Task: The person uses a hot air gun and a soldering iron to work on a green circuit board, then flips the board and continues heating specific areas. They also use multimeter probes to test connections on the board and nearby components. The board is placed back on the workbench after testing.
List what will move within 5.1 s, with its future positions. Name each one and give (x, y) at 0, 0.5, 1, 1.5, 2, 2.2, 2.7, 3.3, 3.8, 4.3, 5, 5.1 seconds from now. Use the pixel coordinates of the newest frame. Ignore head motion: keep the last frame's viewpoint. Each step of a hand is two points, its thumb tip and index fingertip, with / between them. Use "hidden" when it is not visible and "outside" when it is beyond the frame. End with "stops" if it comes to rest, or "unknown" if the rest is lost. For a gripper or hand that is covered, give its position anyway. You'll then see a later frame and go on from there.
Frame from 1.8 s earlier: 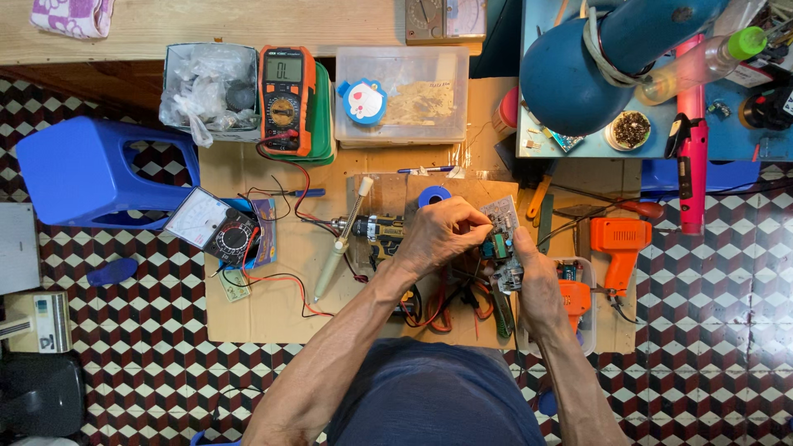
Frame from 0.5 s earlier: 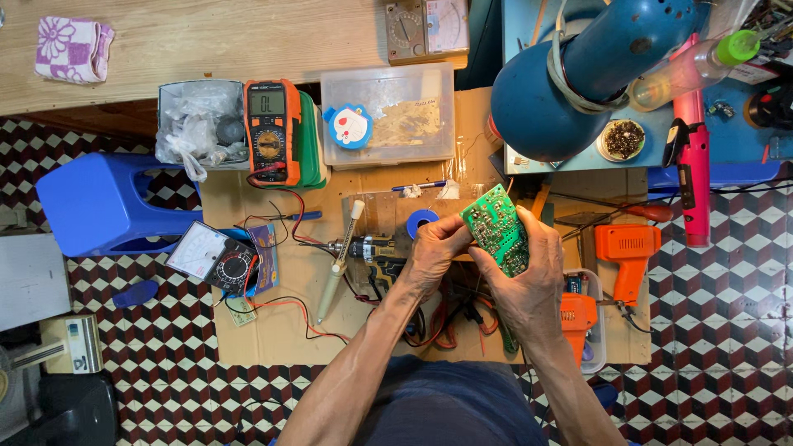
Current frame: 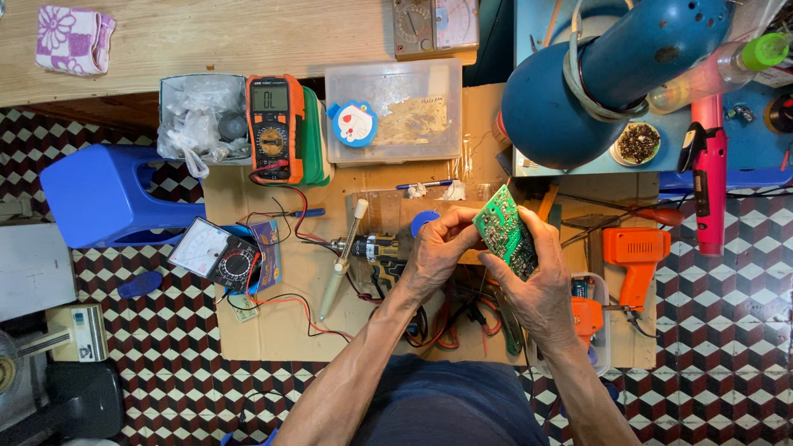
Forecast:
green circuit board: (504, 232) (496, 221) (497, 226) (494, 231) (493, 235) (497, 238) (500, 237) (504, 228) (510, 228) (513, 230) (525, 207) (527, 204)
left hand: (479, 226)/(490, 215) (469, 215)/(486, 212) (467, 221)/(487, 210) (482, 225)/(495, 226) (488, 224)/(501, 222) (492, 226)/(503, 225) (494, 226)/(502, 226) (484, 222)/(494, 221) (488, 223)/(500, 226) (491, 227)/(501, 229) (507, 203)/(514, 206) (509, 201)/(517, 204)
right hand: (482, 259)/(517, 211) (480, 250)/(503, 209) (473, 251)/(514, 206) (478, 256)/(521, 212) (477, 265)/(522, 216) (479, 266)/(525, 219) (482, 266)/(530, 222) (479, 257)/(534, 211) (487, 251)/(532, 210) (490, 252)/(538, 215) (499, 237)/(556, 191) (501, 233)/(558, 184)

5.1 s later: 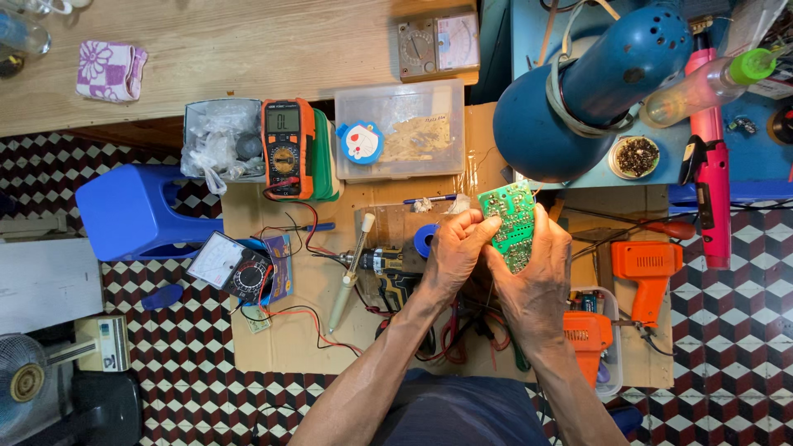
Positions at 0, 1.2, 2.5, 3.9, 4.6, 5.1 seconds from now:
green circuit board: (512, 224) (516, 223) (484, 321) (479, 233) stops
orange soldering gun: (587, 334) (587, 334) (587, 334) (570, 293) (556, 292) (558, 292)
left hand: (495, 221)/(504, 224) (496, 214)/(504, 222) (475, 312)/(480, 299) (471, 227)/(478, 218) (469, 235)/(476, 222) (472, 235)/(479, 225)
right hand: (486, 252)/(538, 205) (489, 249)/(541, 204) (559, 400)/(593, 385) (515, 288)/(512, 278) (501, 288)/(495, 283) (508, 289)/(498, 284)

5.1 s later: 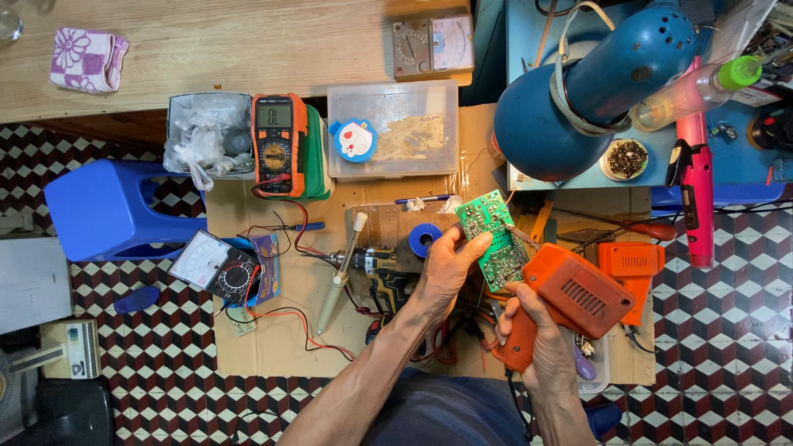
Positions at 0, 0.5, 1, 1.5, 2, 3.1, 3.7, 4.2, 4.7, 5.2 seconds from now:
green circuit board: (492, 240) (497, 242) (498, 247) (499, 252) (492, 251) (542, 316) (508, 305) (468, 293) (470, 294) (474, 295)
orange soldering gun: (570, 295) (577, 292) (577, 293) (582, 301) (584, 294) (609, 288) (582, 281) (561, 282) (557, 340) (555, 336)
left hand: (487, 236)/(492, 226) (493, 241)/(498, 231) (483, 246)/(496, 230) (470, 233)/(489, 230) (458, 234)/(476, 227) (520, 325)/(525, 314) (484, 310)/(490, 302) (440, 295)/(455, 288) stops
right hand: (524, 292)/(511, 287) (533, 292)/(520, 288) (538, 296)/(524, 293) (542, 305)/(527, 302) (539, 302)/(533, 293) (551, 308)/(548, 304) (524, 300)/(524, 293) (500, 297)/(506, 284) (512, 355)/(501, 342) (521, 354)/(506, 346)

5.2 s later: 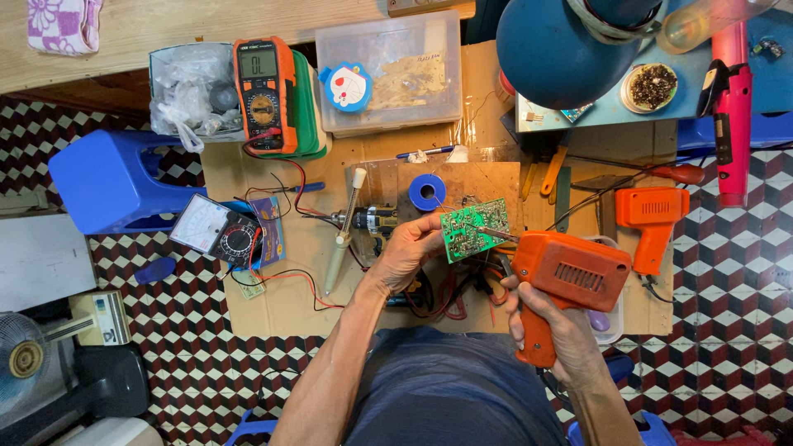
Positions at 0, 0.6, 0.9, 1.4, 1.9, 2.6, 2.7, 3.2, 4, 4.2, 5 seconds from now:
green circuit board: (476, 230) (477, 231) (477, 228) (475, 227) (474, 227) (476, 226) (477, 227) (476, 224) (471, 212) stops
orange soldering gun: (565, 274) (564, 276) (562, 276) (564, 275) (563, 278) (565, 274) (564, 274) (566, 275) (555, 282) (555, 282) (546, 279)
left hand: (445, 233)/(460, 226) (446, 233)/(461, 226) (446, 230)/(461, 223) (446, 226)/(461, 222) (444, 227)/(460, 223) (446, 226)/(461, 222) (446, 225)/(461, 221) (444, 223)/(459, 215) (428, 215)/(439, 209) (429, 216)/(442, 211) (432, 220)/(444, 223)
right hand: (526, 288)/(511, 282) (524, 291)/(508, 286) (521, 290)/(506, 285) (520, 288)/(507, 282) (518, 290)/(507, 280) (521, 289)/(508, 281) (521, 289)/(508, 281) (522, 287)/(508, 280) (508, 294)/(503, 289) (510, 293)/(505, 290) (499, 290)/(497, 288)

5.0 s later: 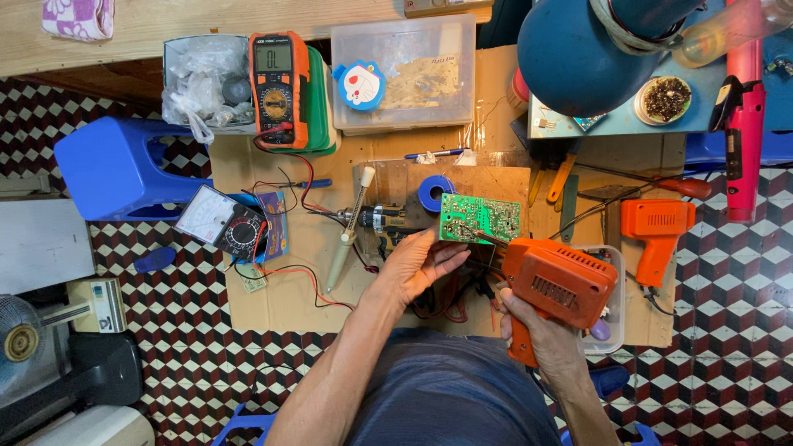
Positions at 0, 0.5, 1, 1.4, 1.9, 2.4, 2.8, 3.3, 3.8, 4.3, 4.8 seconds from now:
green circuit board: (480, 219) (480, 219) (479, 218) (480, 217) (481, 216) (480, 214) (476, 221) (491, 252) (494, 297) (483, 295) (483, 295)
orange soldering gun: (555, 286) (553, 283) (552, 281) (555, 282) (555, 279) (555, 277) (608, 299) (602, 302) (588, 300) (577, 306) (559, 311)
left hand: (442, 223)/(454, 227) (434, 222)/(447, 225) (435, 221)/(450, 224) (432, 219)/(447, 219) (431, 218)/(447, 219) (437, 220)/(451, 221) (407, 226)/(430, 228) (442, 284)/(448, 278) (462, 300)/(468, 297) (452, 243)/(446, 219) (419, 254)/(420, 243)
right hand: (508, 296)/(505, 293) (502, 292)/(501, 295) (499, 292)/(497, 287) (499, 294)/(499, 292) (500, 291)/(500, 282) (500, 288)/(498, 286) (535, 306)/(548, 285) (582, 331)/(625, 333) (572, 340)/(612, 327) (547, 346)/(588, 328) (511, 340)/(547, 321)

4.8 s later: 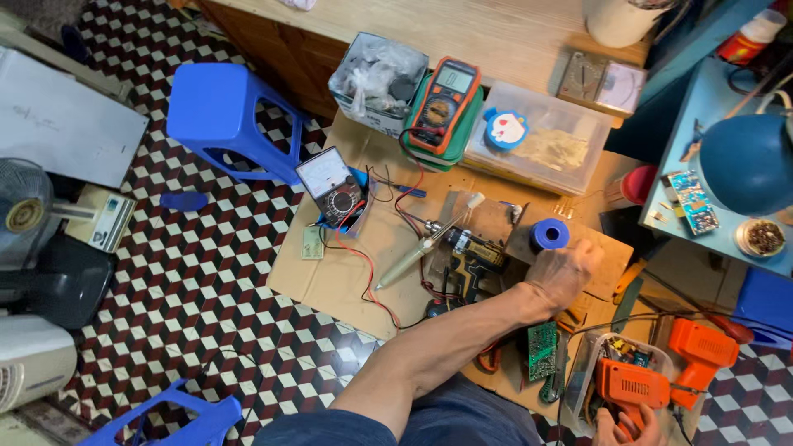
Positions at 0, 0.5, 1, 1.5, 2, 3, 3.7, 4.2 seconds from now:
red and black multimeter probe leads: (370, 289) (370, 289) (396, 329) (362, 312) (376, 321) (371, 285) (557, 241) (496, 279)
left hand: (587, 264)/(596, 255) (447, 318)/(450, 312) (316, 329)/(315, 319) (308, 312)/(317, 300) (311, 332)/(325, 310) (260, 311)/(271, 299) (279, 267)/(292, 250) (265, 181)/(270, 184)
right hand: (608, 385)/(647, 380) (517, 377)/(521, 363) (426, 373)/(426, 373) (344, 286)/(327, 289) (345, 324)/(339, 320) (342, 250)/(325, 246) (488, 217)/(483, 221) (412, 232)/(399, 240)

